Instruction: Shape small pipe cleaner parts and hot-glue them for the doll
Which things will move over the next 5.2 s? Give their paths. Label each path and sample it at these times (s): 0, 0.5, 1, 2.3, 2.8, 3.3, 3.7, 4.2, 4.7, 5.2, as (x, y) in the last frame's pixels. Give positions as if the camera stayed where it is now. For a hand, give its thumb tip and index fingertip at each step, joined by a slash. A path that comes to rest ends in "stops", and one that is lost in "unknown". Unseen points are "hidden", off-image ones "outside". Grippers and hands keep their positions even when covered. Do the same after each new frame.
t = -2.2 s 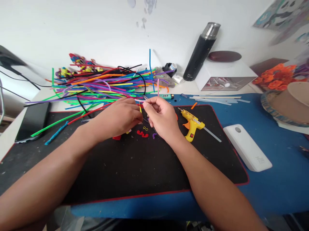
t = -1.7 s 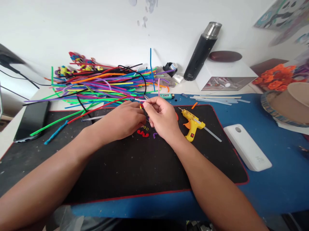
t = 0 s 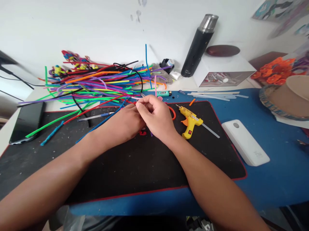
yellow hot glue gun: (191, 121) (191, 121) (191, 121) (191, 121) (191, 121) (191, 121) (188, 118) (188, 119) (188, 122) (185, 129)
left hand: (141, 122)/(148, 122) (141, 122)/(144, 125) (134, 116)/(135, 121) (91, 103)/(95, 106) (90, 108)/(99, 111) (94, 113)/(103, 116) (94, 113)/(101, 113) (131, 154)/(139, 155) (183, 166)/(181, 157) (199, 142)/(193, 147)
right hand: (136, 103)/(138, 106) (137, 104)/(138, 107) (135, 103)/(138, 107) (136, 100)/(139, 106) (153, 113)/(157, 117) (188, 130)/(192, 134) (183, 128)/(185, 125) (183, 127)/(183, 126) (189, 130)/(188, 128) (190, 133)/(188, 134)

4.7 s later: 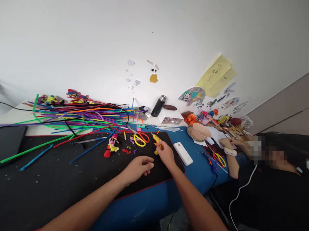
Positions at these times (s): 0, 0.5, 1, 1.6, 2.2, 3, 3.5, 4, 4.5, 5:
yellow hot glue gun: (157, 141) (157, 143) (160, 139) (161, 130) (156, 132) (151, 136) (146, 140) stops
left hand: (156, 164)/(155, 162) (163, 151)/(160, 156) (163, 152)/(160, 153) (145, 157)/(148, 151) (127, 144)/(126, 148) (131, 156)/(131, 156) (127, 154)/(129, 150) (127, 151)/(128, 150) (127, 152)/(129, 153) (128, 150)/(127, 154)
right hand: (158, 147)/(157, 147) (159, 147)/(157, 149) (162, 147)/(159, 150) (155, 132)/(150, 136) (150, 138)/(145, 141) (145, 144)/(142, 148) (142, 148)/(144, 156) (142, 150)/(147, 156) (143, 152)/(148, 158) (144, 152)/(150, 157)

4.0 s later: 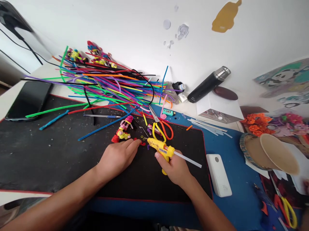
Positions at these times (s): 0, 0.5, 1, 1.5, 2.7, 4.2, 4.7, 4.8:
left hand: (138, 145)/(140, 143) (138, 146)/(140, 145) (139, 144)/(138, 146) stops

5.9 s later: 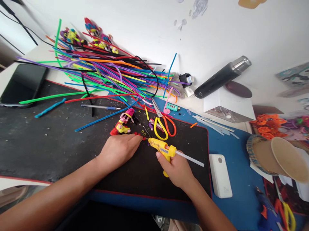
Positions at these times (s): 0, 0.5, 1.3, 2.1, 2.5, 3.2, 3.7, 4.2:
yellow hot glue gun: (163, 148) (163, 148) (164, 149) (162, 150) (163, 151) (181, 137) (185, 140) (182, 141)
left hand: (138, 139)/(139, 141) (139, 139)/(139, 140) (139, 140)/(139, 141) (139, 140)/(139, 141) (139, 139)/(138, 142) (139, 143)/(141, 140) (140, 130)/(138, 134) (141, 130)/(139, 134)
right hand: (158, 152)/(160, 161) (158, 151)/(160, 161) (158, 153)/(160, 162) (157, 154)/(160, 164) (158, 156)/(160, 164) (175, 137)/(166, 141) (180, 141)/(169, 143) (177, 141)/(167, 143)

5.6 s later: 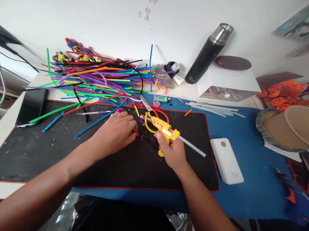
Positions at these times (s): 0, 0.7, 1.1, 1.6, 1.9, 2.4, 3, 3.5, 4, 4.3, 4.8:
yellow hot glue gun: (165, 131) (163, 131) (162, 131) (161, 133) stops
right hand: (157, 133)/(156, 141) (156, 135)/(155, 142) (155, 135)/(152, 139) (154, 136)/(154, 143) stops

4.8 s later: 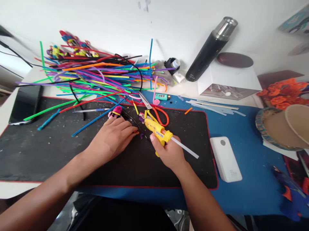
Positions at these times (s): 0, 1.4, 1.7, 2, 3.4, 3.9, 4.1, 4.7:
yellow hot glue gun: (158, 132) (145, 137) (144, 139) (143, 141) (143, 147) (144, 145) (143, 144) (144, 142)
small red pipe cleaner piece: (137, 133) (133, 146) (134, 148) (131, 152) (128, 159) (129, 154) stops
tiny yellow pipe cleaner ring: hidden hidden hidden hidden (128, 159) (129, 154) (129, 153) (130, 152)
left hand: (136, 133)/(137, 131) (133, 147)/(129, 150) (133, 151)/(131, 153) (130, 155)/(128, 158) (127, 163)/(123, 167) (128, 158)/(125, 161) (129, 156)/(126, 160) (127, 158)/(130, 160)
right hand: (152, 136)/(152, 142) (135, 144)/(137, 144) (135, 146)/(137, 149) (130, 149)/(133, 152) (129, 155)/(133, 155) (130, 153)/(134, 153) (129, 152)/(134, 152) (131, 150)/(135, 150)

